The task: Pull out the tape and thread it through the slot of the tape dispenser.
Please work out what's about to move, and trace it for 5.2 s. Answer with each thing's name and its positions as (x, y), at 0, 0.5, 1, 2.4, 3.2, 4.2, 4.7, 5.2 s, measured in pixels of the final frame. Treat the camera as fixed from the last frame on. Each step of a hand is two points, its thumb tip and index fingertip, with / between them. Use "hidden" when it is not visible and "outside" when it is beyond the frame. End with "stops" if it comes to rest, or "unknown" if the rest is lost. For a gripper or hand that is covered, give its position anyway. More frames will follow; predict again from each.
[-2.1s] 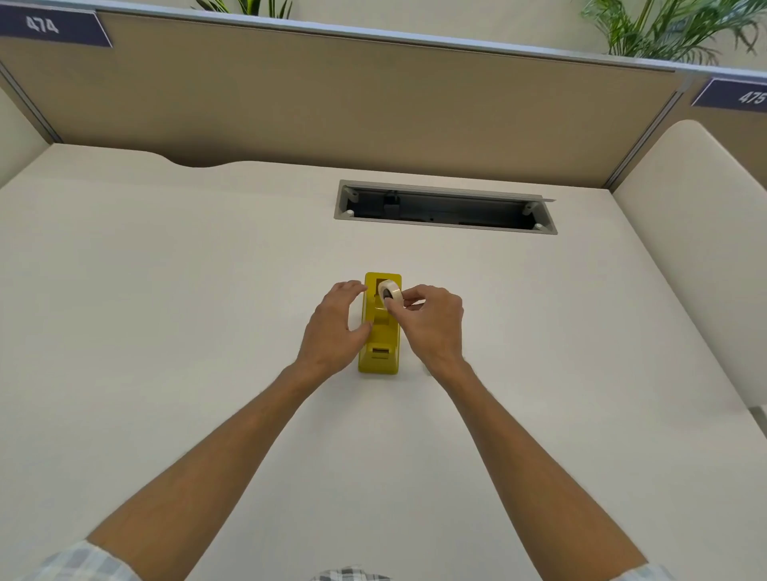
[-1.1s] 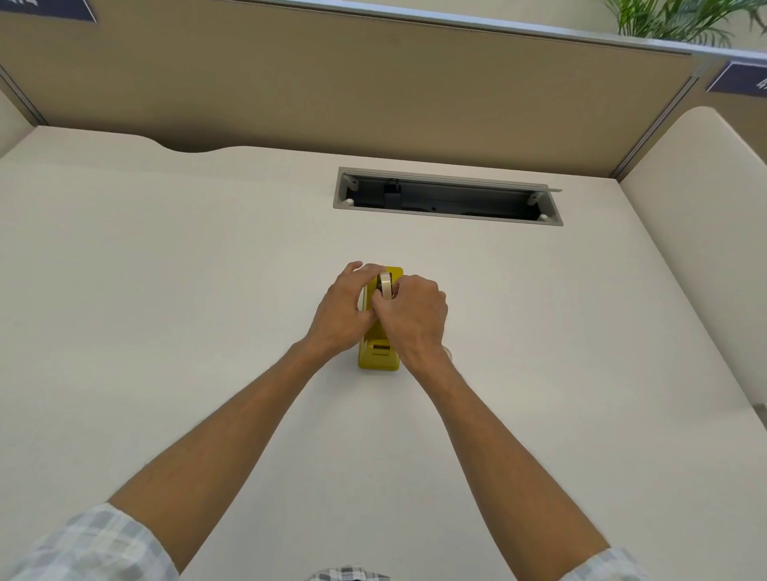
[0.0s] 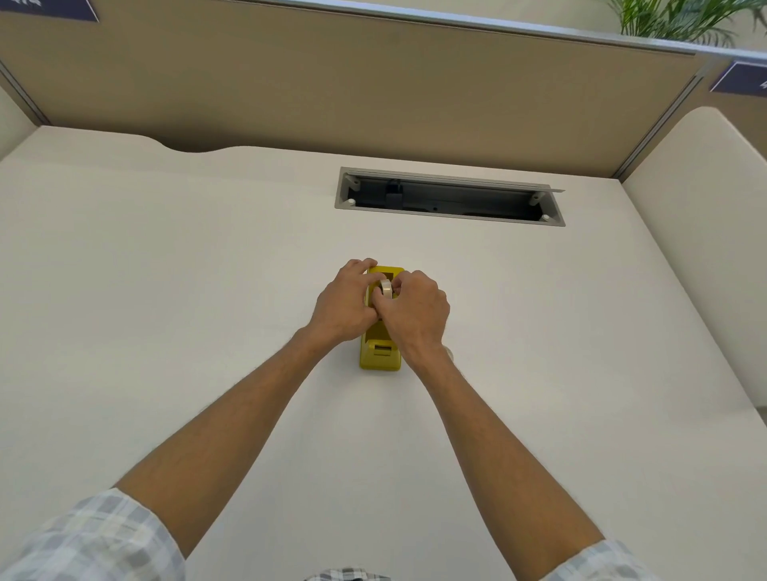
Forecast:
left hand: (376, 304)/(385, 275) (387, 317)/(388, 277) (387, 313)/(383, 270) (378, 314)/(384, 282) (380, 311)/(387, 287) (389, 307)/(385, 275) (391, 297)/(385, 269) (387, 304)/(386, 282)
right hand: (381, 284)/(392, 294) (380, 296)/(391, 291) (387, 302)/(394, 297) (388, 292)/(391, 299) stops

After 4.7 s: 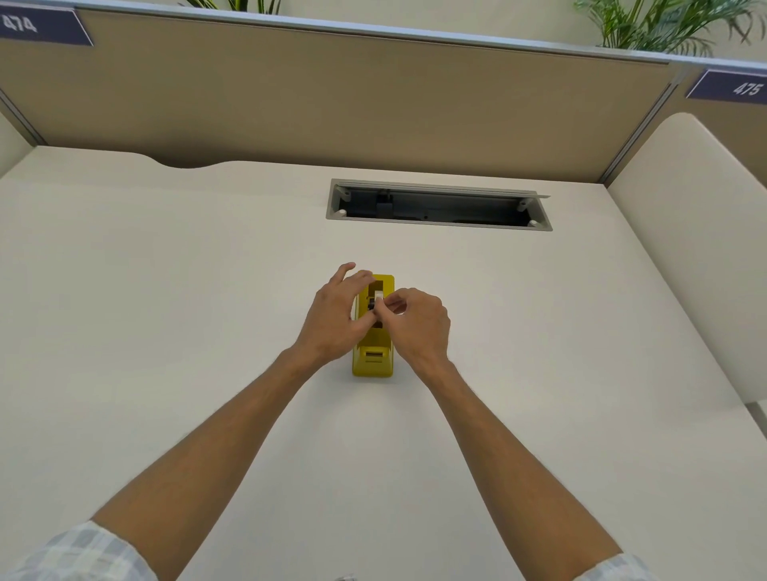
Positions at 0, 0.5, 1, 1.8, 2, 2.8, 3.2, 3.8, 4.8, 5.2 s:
left hand: (381, 304)/(374, 277) (377, 311)/(376, 289) (382, 313)/(379, 288) (379, 311)/(378, 290) (367, 315)/(378, 292) (383, 313)/(385, 293) (380, 312)/(379, 290) (377, 314)/(380, 290) (363, 313)/(372, 283) (358, 313)/(371, 287)

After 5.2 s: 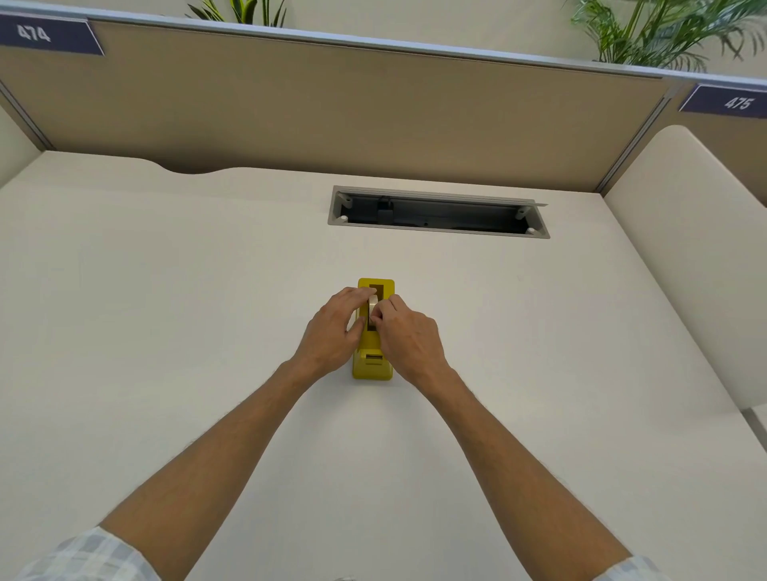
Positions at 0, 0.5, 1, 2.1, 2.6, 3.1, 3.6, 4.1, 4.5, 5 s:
left hand: (359, 316)/(371, 291) (359, 317)/(370, 290) (358, 315)/(375, 290) (360, 317)/(369, 288) (367, 330)/(373, 339) (372, 364)/(370, 351) (368, 362)/(365, 350) stops
right hand: (380, 313)/(383, 318) (379, 317)/(383, 322) (383, 320)/(386, 320) (379, 334)/(384, 338) (380, 340)/(384, 341) (379, 343)/(382, 344) (382, 348)/(385, 349) (383, 359)/(387, 362) (380, 369)/(386, 369) (379, 379)/(383, 376)

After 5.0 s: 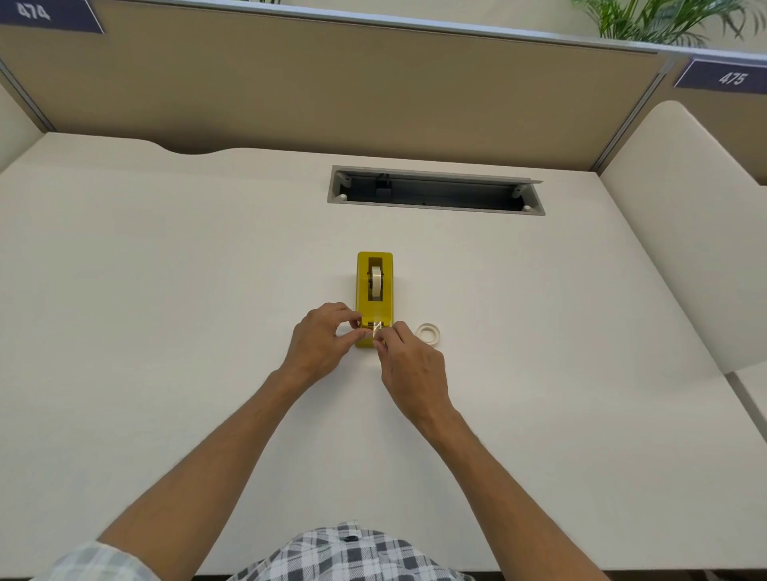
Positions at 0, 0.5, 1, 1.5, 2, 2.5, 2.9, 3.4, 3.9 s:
right hand: (378, 343)/(382, 340) (373, 338)/(379, 334) (372, 344)/(376, 338) (375, 348)/(376, 341) (380, 349)/(379, 345) (377, 346)/(382, 342) (383, 333)/(397, 323) (376, 335)/(388, 320) (377, 332)/(387, 319)

